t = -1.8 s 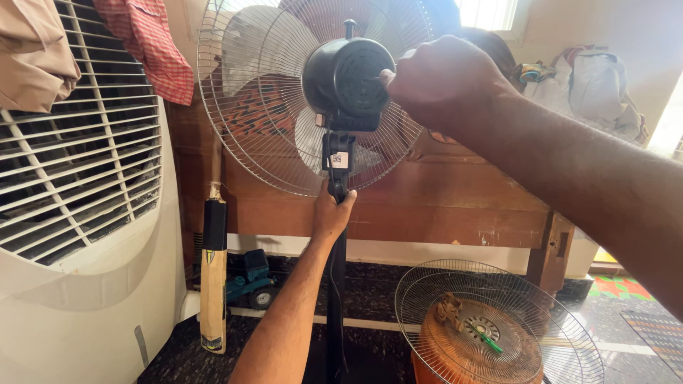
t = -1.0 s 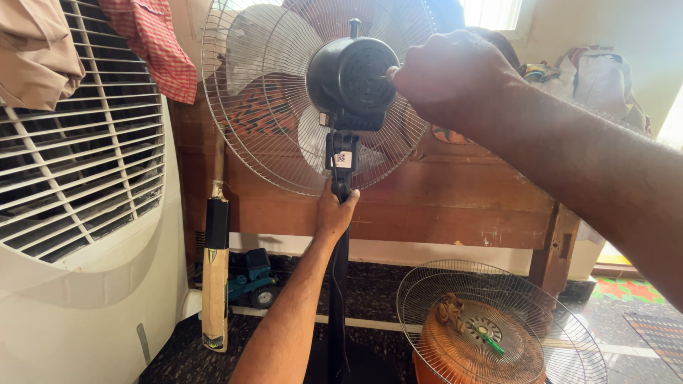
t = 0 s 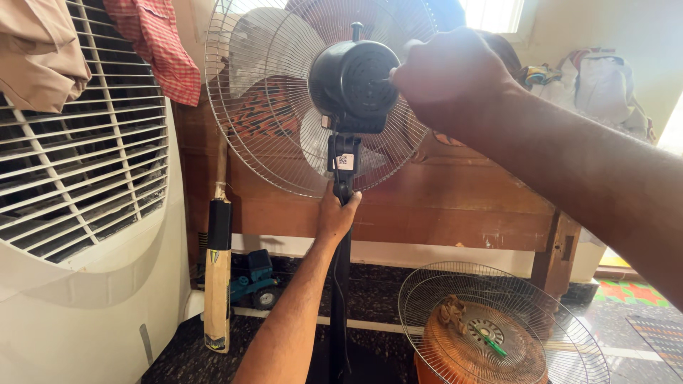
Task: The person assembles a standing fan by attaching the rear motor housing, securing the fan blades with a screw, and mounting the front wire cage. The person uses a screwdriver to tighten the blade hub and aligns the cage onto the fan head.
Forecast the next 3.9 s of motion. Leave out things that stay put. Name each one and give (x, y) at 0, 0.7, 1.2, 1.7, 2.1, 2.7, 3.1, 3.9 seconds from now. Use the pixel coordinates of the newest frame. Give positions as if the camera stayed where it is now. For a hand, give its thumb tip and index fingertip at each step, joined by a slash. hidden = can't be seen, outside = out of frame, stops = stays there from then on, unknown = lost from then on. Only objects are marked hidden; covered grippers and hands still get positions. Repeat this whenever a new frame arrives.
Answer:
right hand: (415, 84)/(414, 86) (403, 88)/(419, 89) (418, 93)/(422, 103) (420, 95)/(421, 98) (418, 91)/(411, 94) stops

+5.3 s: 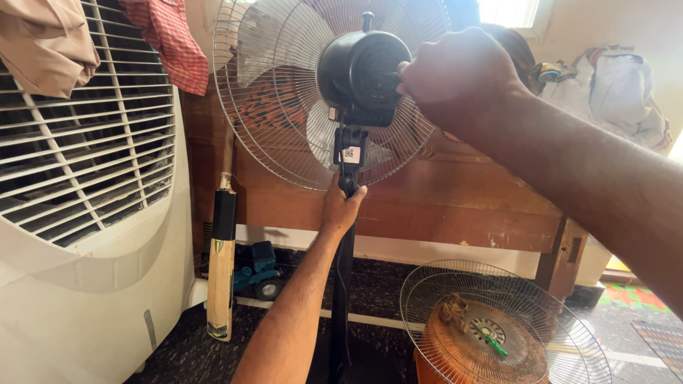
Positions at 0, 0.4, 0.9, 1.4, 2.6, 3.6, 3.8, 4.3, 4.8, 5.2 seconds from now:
blue-handled screwdriver: (399, 76) (415, 82) (429, 130) (402, 220) (363, 56) (351, 84) (350, 82) (382, 110) (383, 124) (387, 123)
left hand: (364, 187)/(354, 178) (364, 187)/(355, 178) (365, 185)/(354, 176) (372, 194)/(353, 185) (360, 180)/(337, 181) (365, 175)/(340, 199) (362, 179)/(338, 200) (365, 205)/(348, 187) (369, 196)/(363, 191) (367, 196)/(361, 199)
right hand: (409, 84)/(420, 81) (435, 87)/(440, 83) (443, 145)/(441, 144) (410, 236)/(403, 235) (349, 61)/(381, 27) (340, 93)/(372, 29) (339, 92)/(371, 42) (375, 118)/(397, 73) (374, 133)/(398, 88) (380, 131)/(397, 84)

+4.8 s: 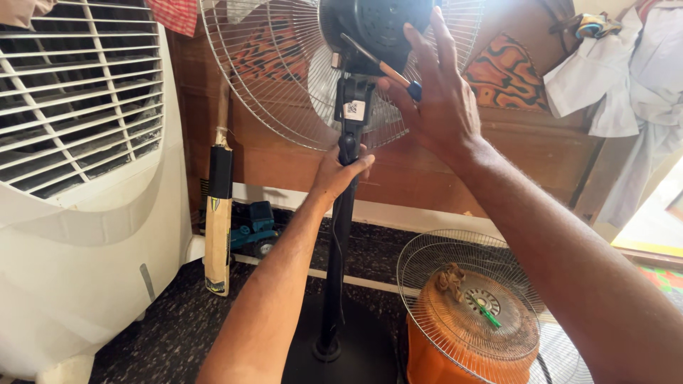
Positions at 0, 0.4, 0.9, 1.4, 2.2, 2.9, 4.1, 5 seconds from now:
black pedestal fan: (355, 99) (355, 99) (354, 101) (353, 100) (349, 99) (353, 99) (353, 103) (339, 102)
blue-handled screwdriver: (392, 73) (397, 71) (399, 72) (403, 67) (379, 112) (375, 113) (371, 126) (359, 126)
left hand: (371, 159)/(364, 153) (369, 159)/(362, 162) (365, 162)/(360, 162) (365, 161)/(358, 163) (357, 159)/(353, 157) (362, 155)/(357, 141) (371, 163)/(355, 142) (356, 160)/(340, 146)
right hand: (380, 83)/(413, 26) (387, 80)/(412, 21) (391, 82)/(415, 25) (393, 78)/(416, 23) (341, 136)/(378, 104) (341, 124)/(359, 110) (340, 137)/(372, 101) (331, 134)/(358, 101)

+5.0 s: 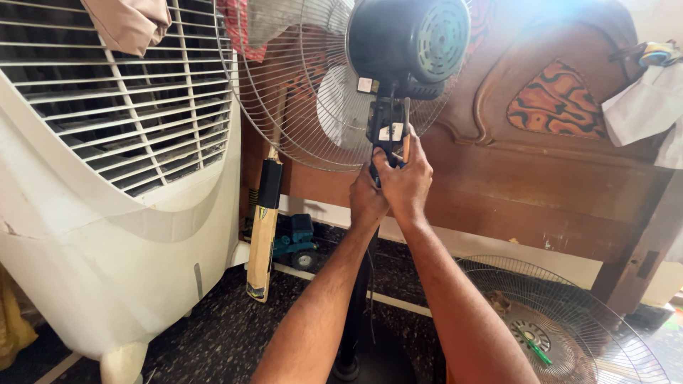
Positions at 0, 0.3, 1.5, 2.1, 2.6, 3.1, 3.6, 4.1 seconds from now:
black pedestal fan: (388, 122) (387, 121) (395, 115) (403, 114) (401, 111) (394, 116) (394, 116) (402, 117)
blue-handled screwdriver: (407, 144) (416, 165) (396, 174) (408, 173) (407, 177) hidden hidden hidden
left hand: (401, 176)/(386, 163) (402, 182)/(393, 161) (406, 126)/(402, 138) (420, 124)/(411, 126) (419, 126)/(406, 130) (413, 130)/(393, 131) (412, 129)/(399, 130) (397, 140)/(410, 152)
right hand: (380, 151)/(407, 121) (402, 156)/(405, 141) (369, 183)/(378, 172) (379, 178)/(385, 170) (379, 182)/(386, 164) (372, 186)/(377, 176) (374, 186)/(387, 165) (377, 193)/(404, 176)

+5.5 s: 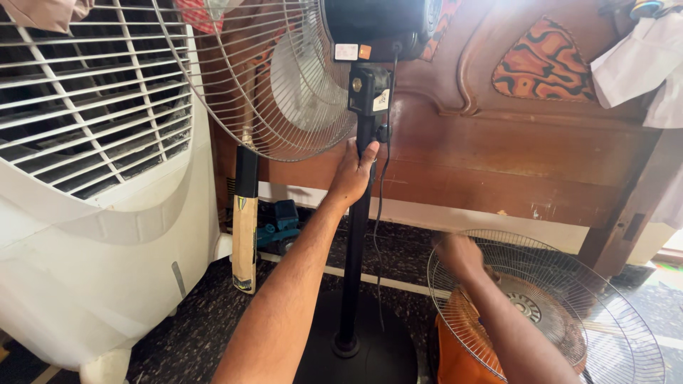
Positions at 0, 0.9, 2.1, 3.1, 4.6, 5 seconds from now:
black pedestal fan: (369, 92) (372, 89) (358, 79) (361, 80) (355, 88) (346, 81)
left hand: (375, 144)/(370, 141) (379, 147)/(370, 138) (375, 149)/(359, 149) (376, 145)/(360, 141) (361, 137)/(356, 137) (355, 116)/(353, 110)
right hand: (436, 242)/(443, 238) (349, 88)/(385, 84) (340, 79)/(363, 67) (347, 80)/(354, 78) (374, 192)/(377, 174) (333, 178)/(358, 140)

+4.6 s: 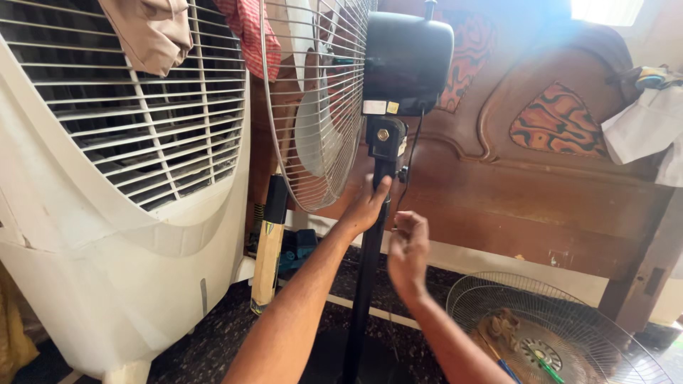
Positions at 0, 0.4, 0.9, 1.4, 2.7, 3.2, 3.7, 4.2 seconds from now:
black pedestal fan: (385, 138) (378, 131) (368, 124) (378, 124) (397, 131) (401, 130) (398, 135) (392, 132)
left hand: (388, 179)/(382, 178) (385, 161)/(381, 154) (376, 151)/(375, 151) (386, 151)/(376, 153) (402, 177)/(389, 162) (403, 176)/(382, 164) (401, 180)/(383, 171) (396, 174)/(371, 168)
right hand: (398, 227)/(402, 211) (361, 212)/(385, 181) (349, 207)/(372, 183) (362, 197)/(384, 176) (369, 206)/(375, 203) (371, 209)/(376, 203) (364, 223)/(372, 212) (360, 223)/(367, 213)

